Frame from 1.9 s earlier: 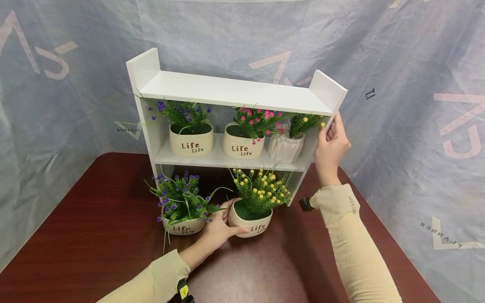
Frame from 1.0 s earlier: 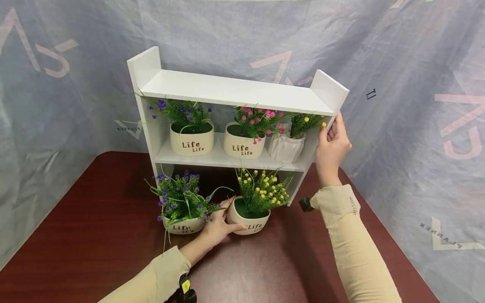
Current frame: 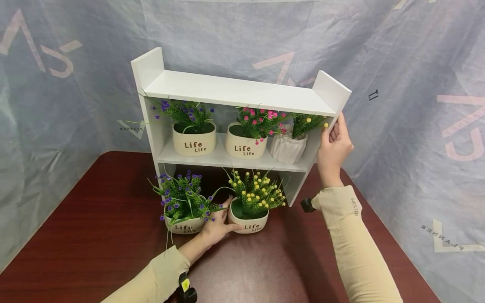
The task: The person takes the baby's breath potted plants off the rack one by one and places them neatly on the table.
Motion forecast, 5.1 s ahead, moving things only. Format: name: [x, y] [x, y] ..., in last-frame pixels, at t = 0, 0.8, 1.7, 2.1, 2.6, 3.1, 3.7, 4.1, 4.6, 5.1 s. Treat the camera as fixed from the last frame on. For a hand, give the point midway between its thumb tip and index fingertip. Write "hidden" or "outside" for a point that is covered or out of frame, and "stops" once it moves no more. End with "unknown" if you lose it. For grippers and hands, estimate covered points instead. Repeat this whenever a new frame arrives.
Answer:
left hand: [238, 211] [237, 223] [238, 208] [212, 170] [145, 123] [137, 120] [150, 122] [153, 125] stops
right hand: [334, 115] [333, 115] [335, 116] [335, 116] [334, 116] [334, 116] [334, 116] [333, 115] [339, 122] [330, 127]

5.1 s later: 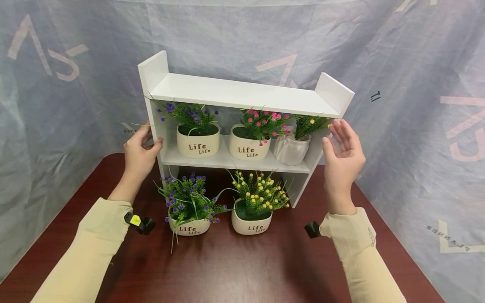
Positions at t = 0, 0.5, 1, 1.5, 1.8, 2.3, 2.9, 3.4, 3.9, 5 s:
right hand: [334, 128] [282, 136] [255, 146] [233, 144] [222, 138] [217, 131] [215, 131] [211, 138] stops

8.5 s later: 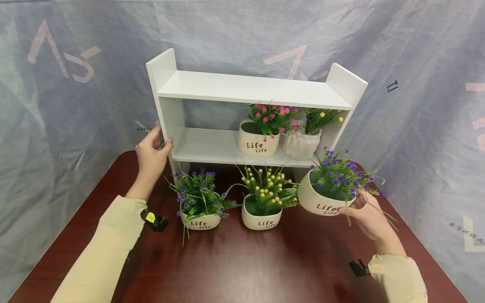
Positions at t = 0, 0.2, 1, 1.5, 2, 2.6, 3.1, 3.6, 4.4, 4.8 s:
yellow flowers in cream Life pot: [264, 200] [264, 200] [264, 200] [264, 200] [264, 200] [264, 200] [253, 197] [250, 199] stops
purple flowers in cream Life pot: [331, 185] [334, 185] [311, 200] [305, 201] [304, 201] [300, 203] [294, 204] [291, 205] stops
right hand: [346, 196] [351, 199] [328, 206] [320, 208] [317, 209] [312, 210] [305, 209] [300, 208] [298, 209] [308, 207]

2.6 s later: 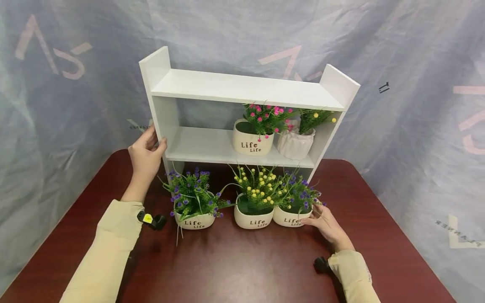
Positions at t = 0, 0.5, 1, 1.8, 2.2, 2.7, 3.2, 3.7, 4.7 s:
yellow flowers in cream Life pot: [255, 199] [249, 199] [245, 199] stops
purple flowers in cream Life pot: [294, 202] [288, 203] [285, 204] stops
left hand: [161, 128] [162, 129] [162, 129] [161, 130] [162, 130] [158, 129] [190, 132] [220, 133] [237, 135]
right hand: [305, 209] [298, 208] [294, 207] [291, 208] [301, 206] [337, 157] [332, 121] [329, 122] [329, 124]

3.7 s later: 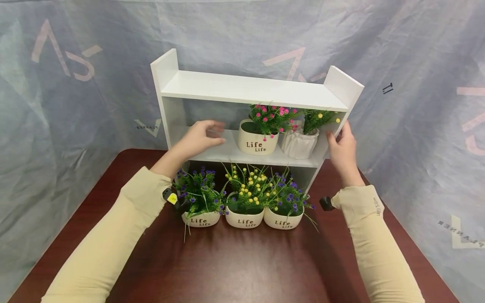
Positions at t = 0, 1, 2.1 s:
left hand: [226, 133] [242, 135] unknown

